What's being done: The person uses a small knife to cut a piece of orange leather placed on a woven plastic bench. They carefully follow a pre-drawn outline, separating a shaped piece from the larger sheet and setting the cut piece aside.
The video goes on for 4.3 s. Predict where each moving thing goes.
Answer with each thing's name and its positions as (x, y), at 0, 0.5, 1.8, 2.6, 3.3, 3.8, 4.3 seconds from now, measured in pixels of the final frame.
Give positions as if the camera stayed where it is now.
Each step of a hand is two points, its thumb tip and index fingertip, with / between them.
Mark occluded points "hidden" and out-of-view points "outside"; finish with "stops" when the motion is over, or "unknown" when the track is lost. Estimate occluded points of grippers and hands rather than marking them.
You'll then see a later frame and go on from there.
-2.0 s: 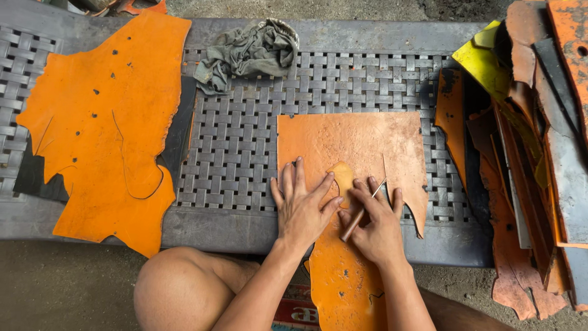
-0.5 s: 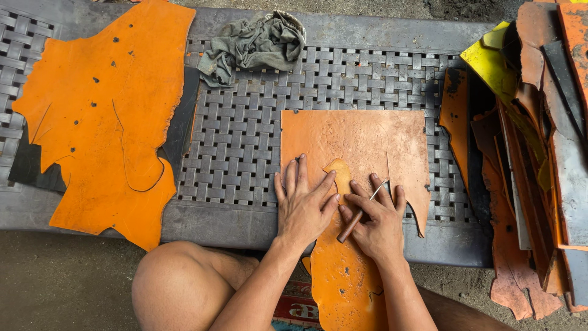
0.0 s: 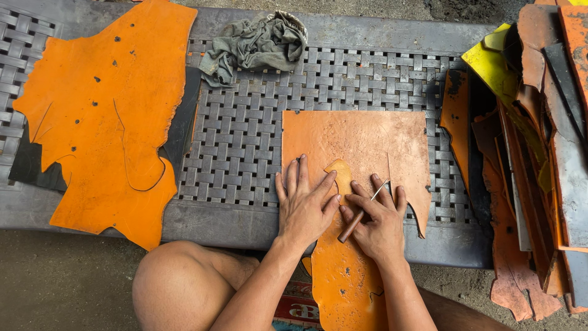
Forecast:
wooden-handled awl-like knife: (356, 218) (358, 218) (357, 219) hidden hidden (356, 218) (375, 197)
left hand: (338, 197)/(334, 175) (322, 196)/(333, 173) (323, 196)/(334, 175) (323, 198)/(335, 176) (325, 197)/(335, 176) (330, 195)/(333, 171) (330, 191)/(336, 169)

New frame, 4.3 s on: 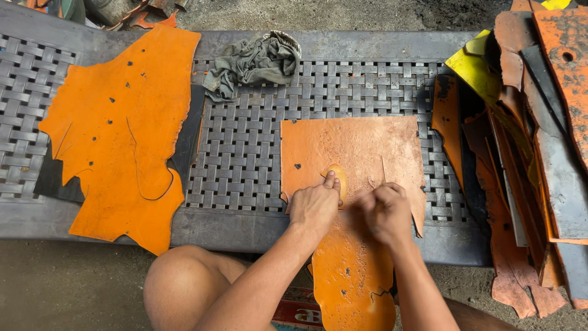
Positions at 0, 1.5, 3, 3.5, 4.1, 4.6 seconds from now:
wooden-handled awl-like knife: (369, 198) (374, 232) (391, 154) (323, 163) (311, 177) (327, 136)
small rounded yellow-tan template: (338, 181) (336, 179) (332, 181) (334, 195) (333, 190) (333, 185)
left hand: (326, 193)/(332, 173) (327, 195)/(329, 182) (359, 197)/(352, 199) (353, 197)/(346, 193) (350, 197)/(342, 186) (349, 196)/(341, 179)
right hand: (359, 194)/(361, 198) (356, 209)/(354, 231) (358, 143)/(354, 148) (307, 176)/(324, 182) (304, 184)/(318, 184) (306, 140)/(318, 152)

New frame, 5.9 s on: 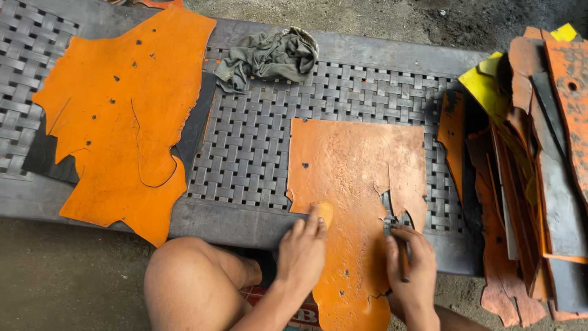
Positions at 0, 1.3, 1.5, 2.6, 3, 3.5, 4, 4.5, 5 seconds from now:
wooden-handled awl-like knife: (402, 254) (382, 240) (379, 220) (387, 217) (399, 219) (391, 216) stops
small pointed orange template: hidden (352, 205) (361, 190) (365, 180) stops
orange sheet with a square end and narrow tail: (354, 188) (358, 187) (355, 187) (362, 178) stops
left hand: (314, 240)/(318, 226) (344, 223)/(345, 195) (354, 207)/(357, 177) (359, 198)/(359, 168) (359, 199)/(359, 168) (357, 206)/(360, 169) stops
right hand: (391, 240)/(397, 232) (361, 234)/(373, 218) (360, 216)/(369, 203) (367, 205)/(377, 197) (380, 203)/(388, 198) (369, 205)/(381, 198) stops

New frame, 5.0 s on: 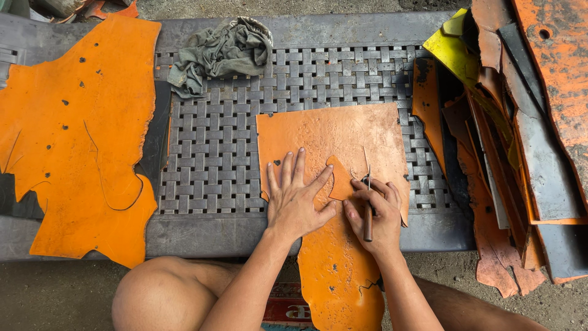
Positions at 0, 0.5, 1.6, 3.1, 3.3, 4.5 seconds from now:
wooden-handled awl-like knife: (368, 212) (368, 212) (367, 211) (381, 150) (388, 175) (367, 233)
small pointed orange template: (339, 178) (340, 179) (345, 177) (345, 177) (345, 179) (357, 197)
left hand: (335, 206)/(331, 168) (335, 206)/(330, 169) (333, 186)/(327, 179) (329, 188)/(327, 180) (329, 185)/(327, 187) (341, 181)/(341, 184)
right hand: (345, 204)/(355, 196) (344, 204)/(354, 196) (346, 205)/(356, 200) (360, 139)/(351, 151) (367, 160)/(362, 172) (349, 208)/(342, 218)

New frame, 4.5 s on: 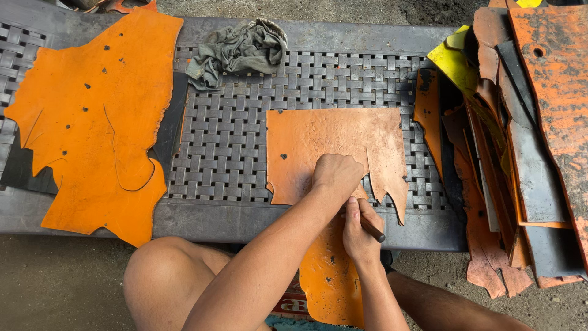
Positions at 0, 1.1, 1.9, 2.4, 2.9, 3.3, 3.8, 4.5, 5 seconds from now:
wooden-handled awl-like knife: (367, 225) (328, 151) (327, 147) (334, 122) (329, 120) (356, 111) (442, 225) (370, 257) (358, 263)
small pointed orange template: (358, 192) (336, 186) (339, 183) (337, 175) (335, 173) (338, 172) (336, 183) (312, 239) (311, 242)
left hand: (344, 176)/(344, 179) (361, 188)/(354, 185) (361, 191)/(352, 184) (357, 189)/(345, 181) (351, 186)/(344, 174) (355, 191)/(343, 175) (334, 223)/(332, 214) (319, 260)/(303, 239) (311, 259)/(294, 249)
right hand: (352, 200)/(344, 211) (310, 165)/(327, 173) (313, 160)/(328, 167) (313, 129)/(321, 133) (314, 127)/(325, 138) (337, 114)/(345, 132) (432, 188)/(420, 189) (356, 241)/(364, 232) (346, 249)/(354, 240)

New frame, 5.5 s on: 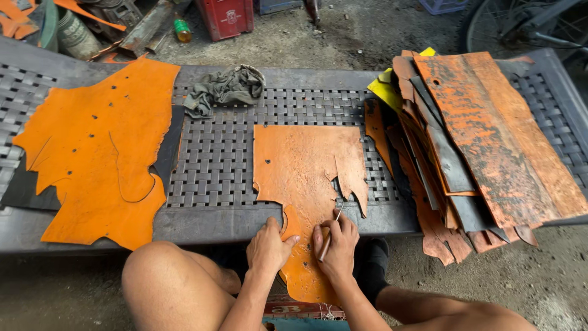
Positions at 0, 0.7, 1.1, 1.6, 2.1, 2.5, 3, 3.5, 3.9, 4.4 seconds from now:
wooden-handled awl-like knife: (327, 241) (328, 236) (328, 234) (326, 234) (327, 236) (327, 234) (328, 233) (325, 236) (331, 239) (345, 241)
small pointed orange template: (291, 223) (292, 221) (291, 220) (289, 220) (289, 218) (289, 217) (283, 224) (285, 224) (285, 216) (313, 245)
left hand: (297, 236)/(276, 229) (298, 236)/(278, 227) (299, 234)/(277, 226) (296, 234)/(275, 223) (296, 233)/(274, 224) (293, 233)/(270, 222) (295, 238)/(267, 224) (287, 240)/(270, 227) (276, 224)/(273, 219) (298, 235)/(306, 227)
right hand: (317, 228)/(324, 222) (319, 226)/(326, 220) (318, 224)/(324, 218) (316, 224)/(322, 217) (316, 225)/(321, 218) (318, 225)/(320, 217) (319, 222)/(325, 213) (316, 222)/(323, 217) (321, 222)/(325, 217) (321, 232)/(328, 235)

